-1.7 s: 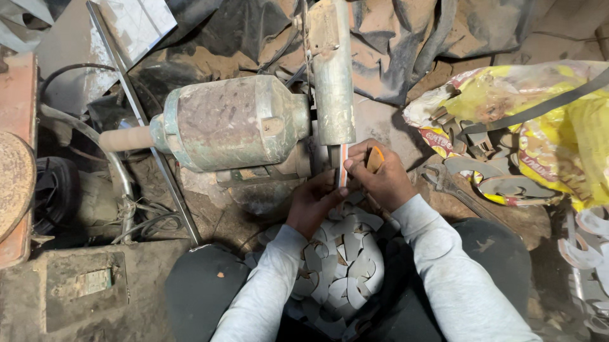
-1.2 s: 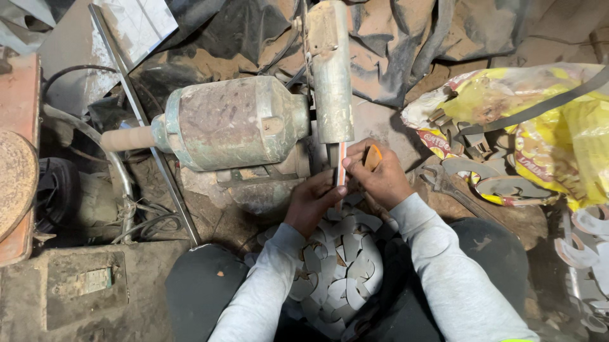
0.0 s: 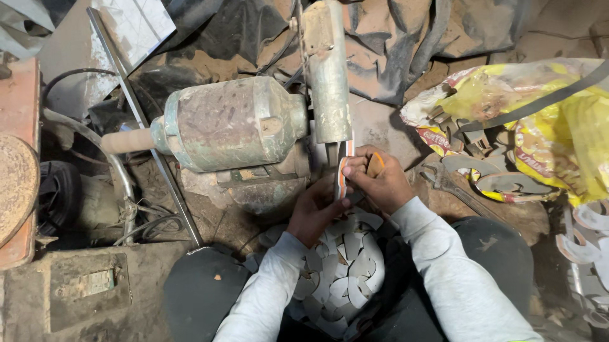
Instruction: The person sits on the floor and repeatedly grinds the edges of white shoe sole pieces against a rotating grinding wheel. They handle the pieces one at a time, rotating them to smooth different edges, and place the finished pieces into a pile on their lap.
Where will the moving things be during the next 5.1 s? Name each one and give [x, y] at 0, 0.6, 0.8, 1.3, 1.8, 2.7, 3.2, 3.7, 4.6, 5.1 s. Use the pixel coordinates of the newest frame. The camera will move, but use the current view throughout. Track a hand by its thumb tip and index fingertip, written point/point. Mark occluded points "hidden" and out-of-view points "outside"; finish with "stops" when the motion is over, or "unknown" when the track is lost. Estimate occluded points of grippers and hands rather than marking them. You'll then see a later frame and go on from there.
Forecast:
white curved sole piece: [343, 175] [344, 172] [351, 178] [342, 169] [352, 176] [351, 174] [347, 167] [343, 166] [350, 215] [352, 214]
orange curved template: [376, 164] [376, 164] [387, 171] [376, 157] [392, 169] [386, 169] [379, 161] [375, 153] [382, 199] [383, 202]
left hand: [347, 203]/[346, 181] [351, 210]/[346, 188] [351, 217]/[336, 184] [348, 195]/[351, 174] [351, 213]/[335, 182] [352, 211]/[338, 182] [351, 201]/[350, 176] [347, 191]/[349, 173] [323, 230]/[327, 204] [337, 231]/[327, 207]
right hand: [347, 170]/[346, 159] [346, 176]/[347, 169] [356, 190]/[357, 176] [347, 160]/[348, 150] [357, 185]/[355, 172] [356, 186]/[353, 175] [350, 165]/[352, 158] [348, 158]/[349, 151] [364, 220]/[361, 213] [370, 212]/[372, 206]

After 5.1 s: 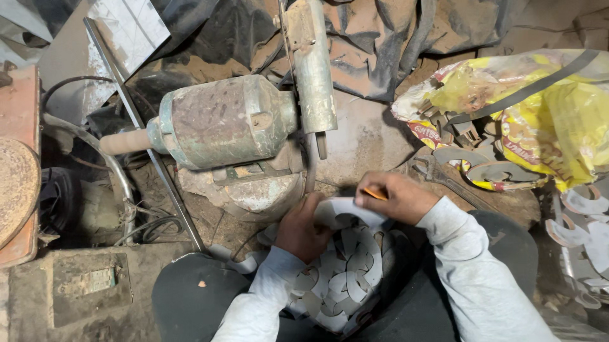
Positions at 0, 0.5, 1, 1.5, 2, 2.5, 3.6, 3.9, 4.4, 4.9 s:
white curved sole piece: [345, 207] [327, 215] [326, 215] [327, 218] [325, 218] [325, 218] outside hidden hidden hidden
orange curved template: [375, 194] [345, 206] [356, 212] [352, 212] [350, 213] [352, 214] outside [590, 309] [378, 200] [381, 208]
left hand: [332, 224]/[321, 200] [331, 229]/[327, 200] [327, 233]/[324, 202] [329, 236]/[329, 203] [331, 234]/[329, 204] [327, 235]/[327, 204] [333, 293]/[337, 266] [329, 290]/[329, 263] [358, 259]/[344, 251] [359, 230]/[340, 192]
right hand: [362, 204]/[365, 198] [342, 221]/[343, 193] [370, 185]/[369, 170] [349, 225]/[342, 205] [358, 241]/[338, 196] [358, 246]/[336, 194] outside/[576, 328] [566, 312]/[570, 292] [380, 229]/[367, 216] [370, 192]/[368, 188]

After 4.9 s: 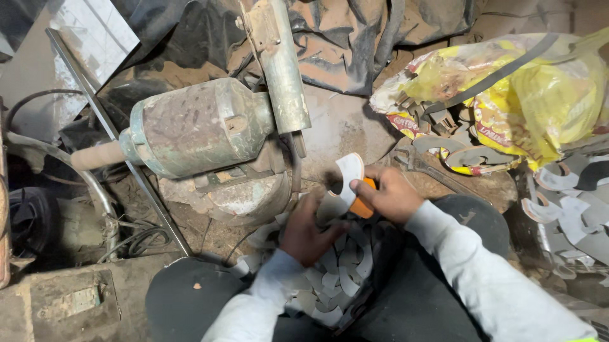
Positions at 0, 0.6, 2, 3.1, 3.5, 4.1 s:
orange curved template: [364, 200] [338, 170] [338, 169] [336, 172] [333, 163] [332, 165]
white curved sole piece: [349, 180] [319, 154] [319, 159] [316, 162] stops
left hand: [343, 224]/[323, 188] [324, 190]/[315, 170] [323, 188]/[316, 172] [321, 193]/[315, 182] [320, 185]/[317, 173] [319, 186]/[318, 177]
right hand: [351, 185]/[349, 182] [325, 169]/[321, 156] [326, 168]/[326, 160] [321, 172]/[322, 165] [321, 161]/[320, 155] [320, 163]/[321, 158]

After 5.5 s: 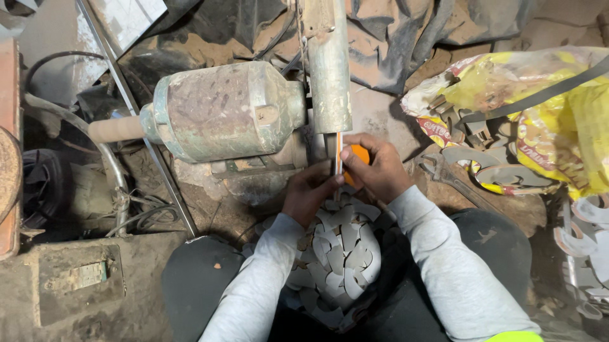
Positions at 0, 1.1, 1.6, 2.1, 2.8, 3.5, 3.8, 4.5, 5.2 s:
orange curved template: [356, 161] [362, 161] [362, 154] [368, 173] [362, 160] [360, 184] [362, 162] [362, 178] [358, 173]
white curved sole piece: [339, 157] [344, 158] [341, 156] [355, 152] [343, 156] [349, 161] [345, 158] [346, 161] [343, 163]
left hand: [341, 180]/[342, 170] [343, 187]/[346, 176] [340, 181]/[345, 171] [350, 197]/[347, 166] [350, 187]/[346, 156] [353, 201]/[341, 169] [351, 188]/[346, 159] [353, 205]/[341, 173] [353, 208]/[348, 177]
right hand: [344, 156]/[341, 147] [347, 158]/[348, 151] [346, 153]/[346, 144] [357, 163]/[356, 152] [348, 153]/[348, 144] [352, 171]/[351, 165] [348, 155]/[348, 147] [348, 173]/[346, 166] [344, 167]/[345, 157]

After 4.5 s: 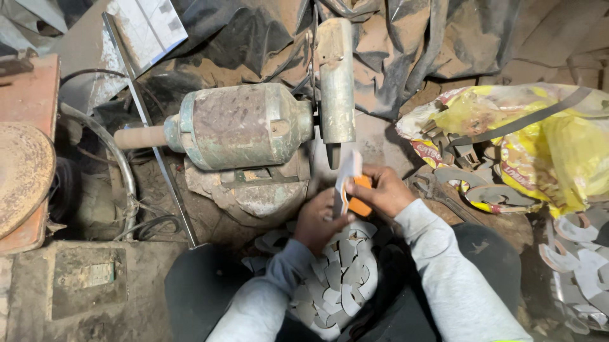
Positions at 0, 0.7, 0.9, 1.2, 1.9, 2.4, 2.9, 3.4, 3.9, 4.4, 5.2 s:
orange curved template: [361, 193] [358, 188] [354, 185] [354, 202] [355, 188] [360, 214] [371, 213] [384, 206] [376, 198] [350, 215] [347, 215]
white curved sole piece: [346, 177] [343, 178] [339, 180] [339, 197] [340, 185] [341, 198] [345, 196] [347, 207] [353, 214] [332, 219] [331, 220]
left hand: [352, 217]/[341, 188] [352, 219]/[348, 192] [349, 216]/[349, 193] [351, 232]/[346, 208] [351, 220]/[348, 194] [347, 233]/[329, 205] [345, 228]/[326, 200] [318, 217]/[314, 196] [332, 228]/[331, 201] [332, 237]/[333, 207] [333, 236]/[333, 208]
right hand: [348, 188]/[346, 181] [344, 182]/[345, 173] [341, 179]/[340, 170] [338, 197]/[338, 193] [341, 182]/[341, 171] [353, 206]/[349, 196] [360, 204]/[356, 193] [372, 224]/[364, 212] [365, 211]/[364, 176] [352, 226]/[347, 208] [346, 224]/[334, 201]

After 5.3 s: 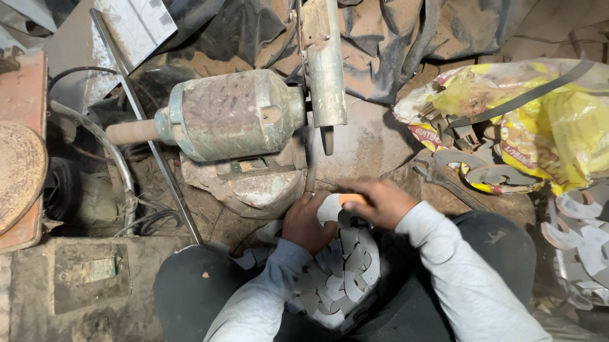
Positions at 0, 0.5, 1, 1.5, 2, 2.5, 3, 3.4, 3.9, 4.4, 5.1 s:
orange curved template: [352, 199] [350, 194] [348, 194] [391, 193] [429, 210] [468, 228] [391, 200] [386, 174] [361, 164] [360, 155] [360, 156]
white curved sole piece: [330, 206] [318, 199] [319, 199] [355, 198] hidden hidden hidden hidden hidden hidden hidden
white curved sole piece: hidden hidden hidden hidden hidden [362, 258] [368, 192] [345, 162] [336, 159] stops
left hand: [330, 223]/[330, 195] [320, 214]/[314, 189] [322, 215]/[315, 187] [336, 225]/[328, 193] [311, 270]/[307, 264] [367, 254]/[345, 267] [343, 211]/[331, 185] [349, 201]/[335, 174] [341, 189]/[339, 168] [341, 181]/[342, 168] [342, 183]/[343, 169]
right hand: [348, 205]/[340, 178] [363, 219]/[360, 180] [352, 216]/[347, 177] [388, 207]/[392, 186] unknown

